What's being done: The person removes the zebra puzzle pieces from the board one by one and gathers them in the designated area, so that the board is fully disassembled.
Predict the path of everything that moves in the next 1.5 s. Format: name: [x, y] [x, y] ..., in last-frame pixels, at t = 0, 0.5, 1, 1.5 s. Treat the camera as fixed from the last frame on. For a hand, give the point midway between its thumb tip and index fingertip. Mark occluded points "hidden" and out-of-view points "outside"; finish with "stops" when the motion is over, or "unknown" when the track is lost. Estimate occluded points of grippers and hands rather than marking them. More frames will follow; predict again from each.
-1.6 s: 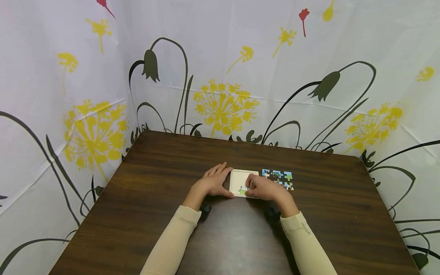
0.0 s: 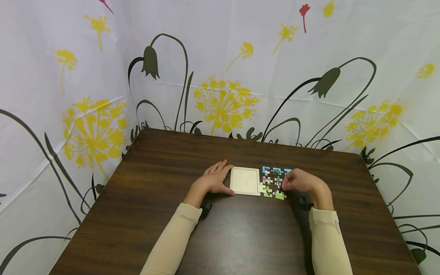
cream-backed puzzle piece: [261, 188] [261, 187] [259, 188] [272, 178]
right hand: [274, 187] [252, 187] [250, 187] [262, 177]

